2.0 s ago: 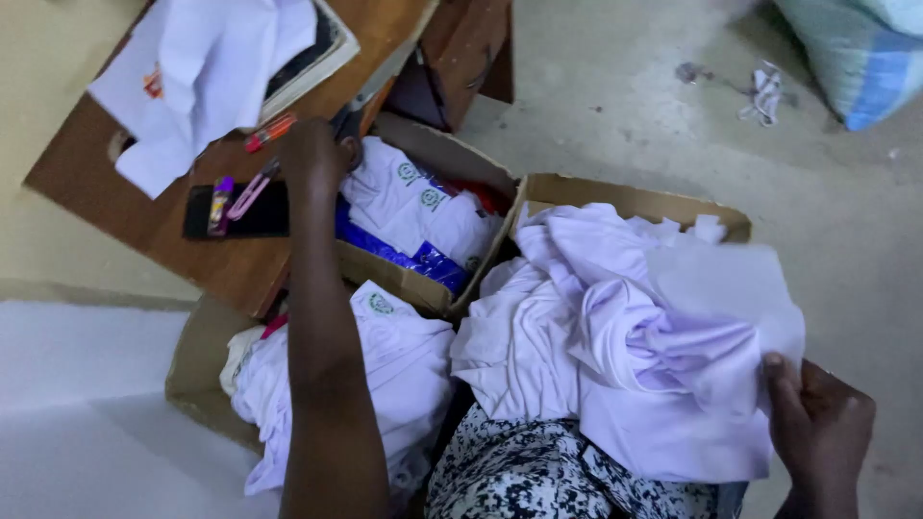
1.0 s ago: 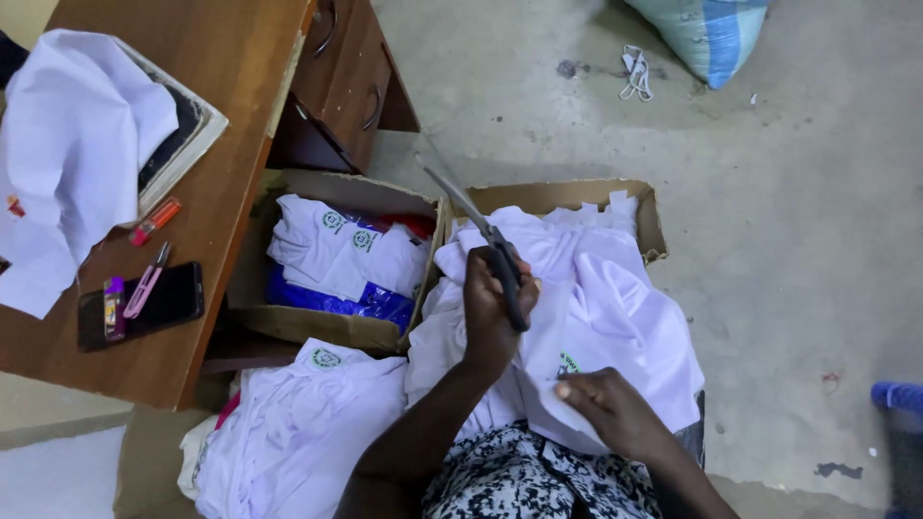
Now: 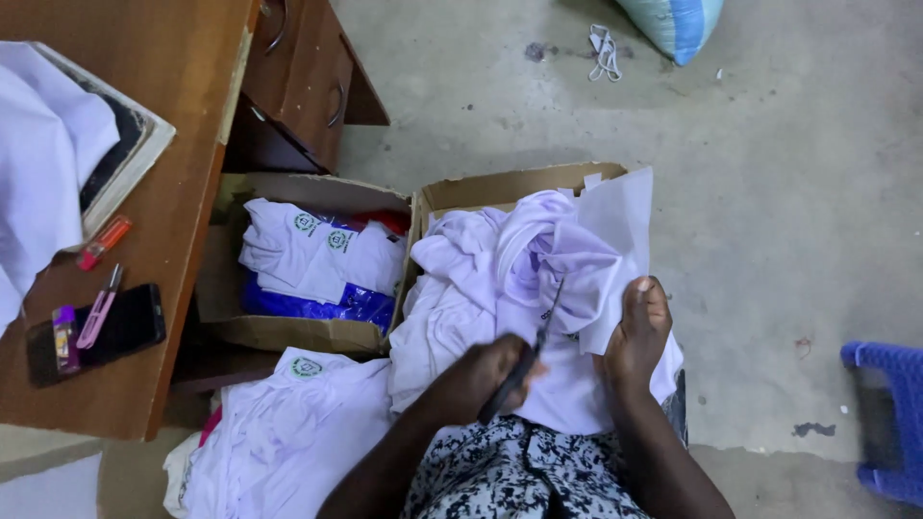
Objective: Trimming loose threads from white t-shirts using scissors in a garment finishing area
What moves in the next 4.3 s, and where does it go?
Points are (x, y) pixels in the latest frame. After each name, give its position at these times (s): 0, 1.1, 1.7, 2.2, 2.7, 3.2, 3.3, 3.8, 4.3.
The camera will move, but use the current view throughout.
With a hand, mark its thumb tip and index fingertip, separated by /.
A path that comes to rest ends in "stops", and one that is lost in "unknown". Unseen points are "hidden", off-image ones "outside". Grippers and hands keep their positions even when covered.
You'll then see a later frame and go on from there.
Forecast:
black-handled scissors: (538, 343) (519, 374) (519, 371) (516, 361) (489, 358) (476, 383) (482, 396) (493, 386) (500, 379)
white t-shirt with green logo: (562, 296) (516, 284) (498, 285) (499, 288) (508, 284) (528, 280) (528, 279) (525, 286) (509, 281)
white embroidery backing sheet: (620, 245) (571, 245) (553, 282) (553, 292) (591, 316) (629, 315) (640, 310) (628, 313) (605, 329)
left hand: (532, 398)/(530, 373) (509, 437)/(495, 420) (516, 430)/(499, 405) (521, 422)/(497, 406) (449, 398)/(444, 369) (450, 416)/(439, 384) (453, 439)/(439, 411) (469, 436)/(463, 404) (483, 430)/(468, 408)
right hand: (648, 284)/(622, 302) (573, 303)/(582, 268) (557, 345)/(559, 319) (554, 359)/(546, 358) (598, 336)/(582, 313) (594, 346)/(600, 320) (607, 345)/(622, 323) (601, 353)/(609, 332) (578, 375)/(586, 349)

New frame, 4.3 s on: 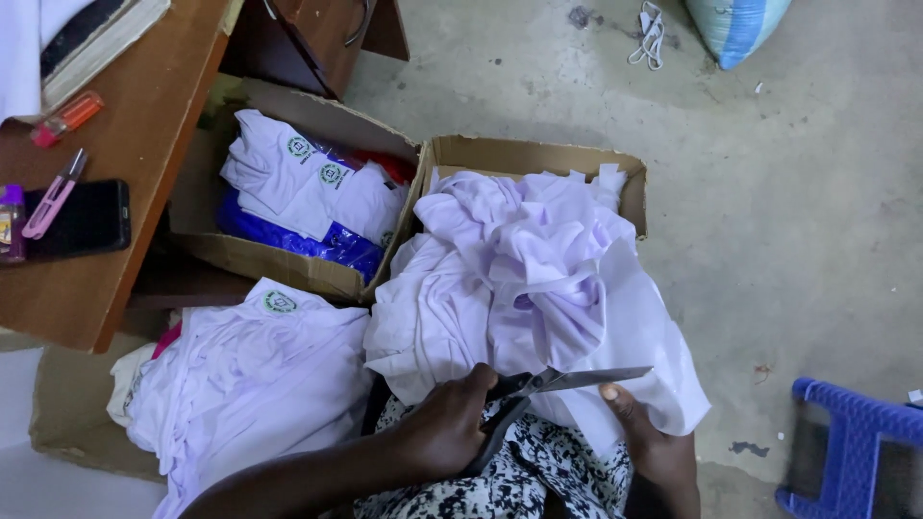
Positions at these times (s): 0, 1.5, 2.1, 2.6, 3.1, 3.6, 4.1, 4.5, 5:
black-handled scissors: (537, 383) (516, 394) (539, 392) (526, 396) (514, 392) (493, 398) (507, 407) (499, 415) (535, 329)
white t-shirt with green logo: (555, 281) (562, 286) (550, 283) (550, 291) (546, 285) (555, 299) (539, 293) (531, 301) (535, 283)
white embroidery backing sheet: (649, 353) (696, 368) (665, 370) (642, 383) (605, 400) (643, 411) (579, 422) (566, 435) (543, 419)
left hand: (510, 432)/(497, 405) (460, 423)/(464, 397) (472, 437)/(481, 389) (467, 440)/(463, 411) (456, 426)/(459, 396) (443, 418)/(442, 392) (434, 455)/(432, 433) (434, 460)/(432, 434) (519, 387)/(497, 336)
right hand: (611, 394)/(621, 369) (689, 386)/(677, 374) (636, 399)/(636, 394) (604, 420)/(607, 414) (591, 443)/(578, 398) (647, 391)/(625, 385) (581, 413)/(577, 396) (561, 430)/(561, 420) (544, 409)/(536, 401)

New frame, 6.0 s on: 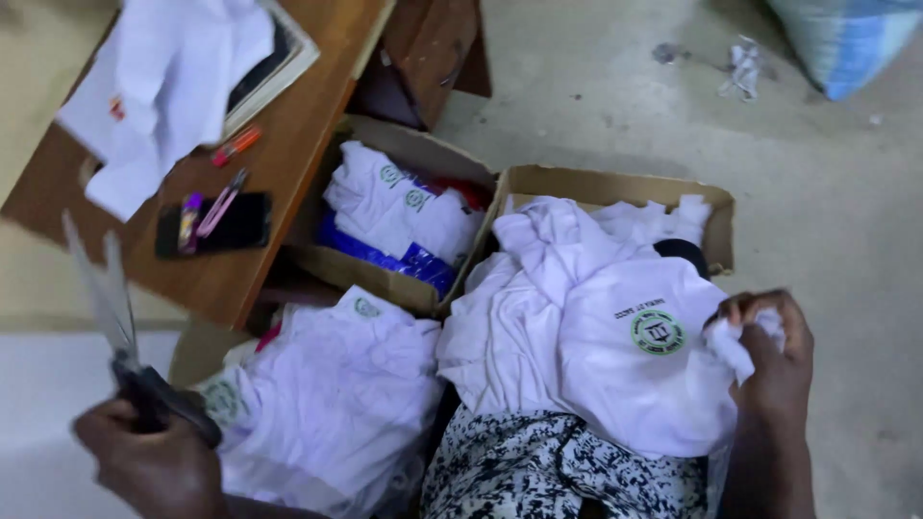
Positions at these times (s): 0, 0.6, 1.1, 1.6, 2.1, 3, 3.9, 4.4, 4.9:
black-handled scissors: (127, 363) (533, 283) (547, 286) (595, 291) (584, 328) (527, 300) (579, 330) (520, 262) (586, 309)
white t-shirt with green logo: (519, 296) (519, 296) (519, 296) (519, 296) (519, 304) (569, 346) (594, 353) (592, 349) (596, 322)
white embroidery backing sheet: (743, 339) (638, 263) (643, 233) hidden hidden hidden hidden hidden hidden
white embroidery backing sheet: hidden hidden hidden hidden hidden hidden hidden (631, 391) (698, 370)
left hand: (162, 406)/(131, 419) (551, 320)/(552, 322) (561, 326)/(556, 319) (608, 350)/(600, 327) (611, 381)/(591, 348) (534, 376)/(536, 351) (578, 414)/(602, 369) (551, 314)/(535, 297) (596, 367)/(584, 322)
right hand: (738, 332)/(749, 322) (644, 257)/(646, 257) (669, 237)/(664, 233) (647, 348)/(639, 333) (626, 357)/(629, 305) (608, 365)/(596, 355) (591, 353)/(597, 373) (635, 393)/(633, 396) (753, 371)/(746, 371)

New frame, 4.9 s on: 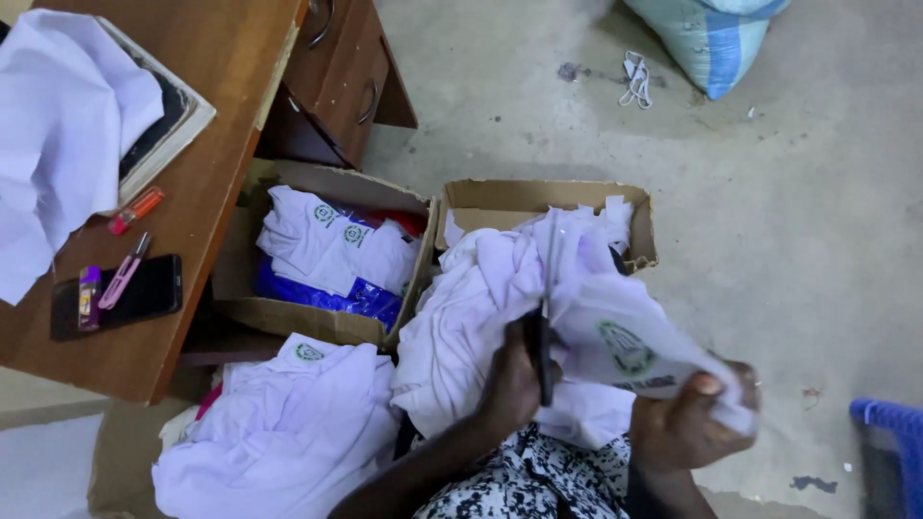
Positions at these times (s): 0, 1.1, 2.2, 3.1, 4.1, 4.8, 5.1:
black-handled scissors: (545, 310) (472, 275) (537, 422) (548, 383) (557, 362) (518, 372) (508, 384)
white t-shirt with green logo: (562, 324) (564, 325) (561, 309) (548, 301) stops
white embroidery backing sheet: (649, 360) hidden (653, 263) (639, 277) (622, 308) (600, 338) (591, 367)
left hand: (559, 367)/(544, 323) (500, 329)/(507, 279) (504, 466)/(494, 441) (540, 437)/(521, 414) (542, 419)/(525, 386) (452, 373)/(461, 348) (445, 374)/(454, 352)
right hand: (699, 357)/(694, 358) (575, 392)/(567, 375) (655, 286)/(638, 282) (610, 330)/(609, 319) (581, 375)/(575, 369) (686, 333)/(611, 326) (575, 372)/(582, 349)

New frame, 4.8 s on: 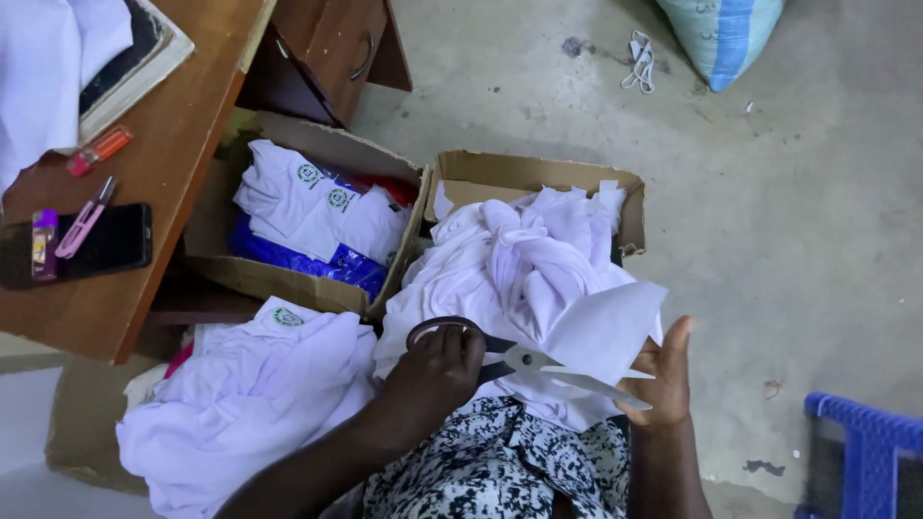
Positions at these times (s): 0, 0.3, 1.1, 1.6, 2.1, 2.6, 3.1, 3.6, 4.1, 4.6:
black-handled scissors: (525, 360) (512, 372) (524, 385) (536, 383) (539, 377) (549, 379) (552, 373) (542, 375) (520, 388) (520, 393)
white t-shirt with green logo: (545, 288) (545, 289) (577, 292) (574, 294) (558, 295) (555, 298) (550, 297) (549, 299) (556, 300) (543, 288)
white embroidery backing sheet: (606, 332) (591, 360) (690, 324) (677, 334) (668, 336) (667, 350) (647, 360) (626, 365) (643, 384) (646, 370)
left hand: (456, 357)/(468, 332) (447, 358)/(458, 336) (496, 413)/(487, 396) (506, 425)/(500, 401) (506, 415)/(495, 402) (523, 419)/(503, 403) (529, 416)/(510, 392) (502, 421)/(499, 396) (473, 404)/(467, 392) (458, 433)/(458, 404)
right hand: (693, 331)/(618, 320) (576, 364)/(583, 341) (702, 340)/(699, 304) (675, 357)/(667, 320) (659, 368)/(656, 330) (650, 385)/(643, 370) (620, 408)/(623, 382) (603, 388)/(606, 375) (633, 377)/(625, 376) (631, 388)/(619, 377)

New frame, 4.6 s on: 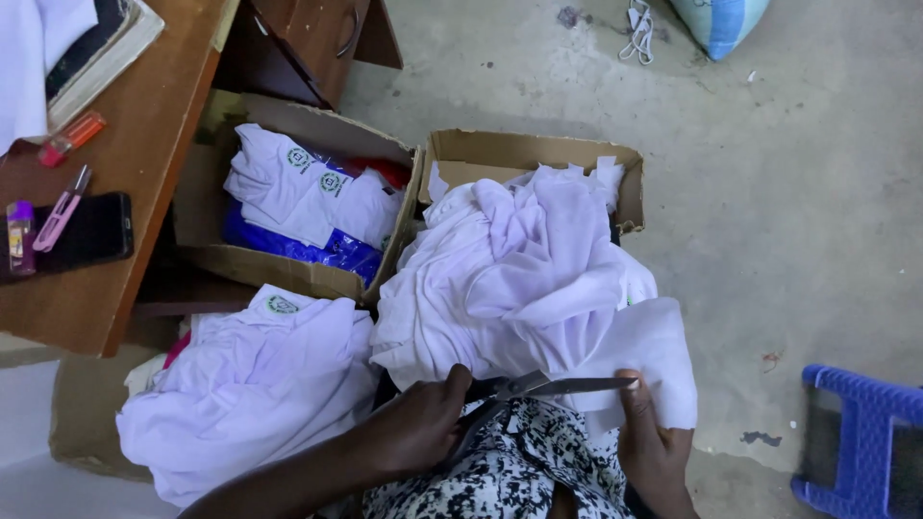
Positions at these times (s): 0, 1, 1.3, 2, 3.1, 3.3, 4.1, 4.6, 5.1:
black-handled scissors: (519, 388) (487, 388) (482, 385) (521, 288) (374, 279) (485, 281) (505, 278) (415, 277) (523, 322)
white t-shirt with green logo: (541, 281) (519, 290) (514, 292) (473, 296) (260, 395) stops
white t-shirt with green logo: hidden hidden hidden hidden (450, 296) (450, 294) (486, 290) (498, 306) (536, 316)
white embroidery backing sheet: (646, 363) (567, 387) (550, 392) (560, 397) (503, 355) (531, 349) (533, 411) (520, 422) hidden
left hand: (457, 429)/(456, 400) (434, 444)/(429, 421) (432, 437)/(430, 414) (517, 337)/(482, 288) (394, 342)/(389, 312) (495, 341)/(482, 322) (521, 336)/(501, 320) (463, 353)/(465, 284) (528, 400)/(550, 359)

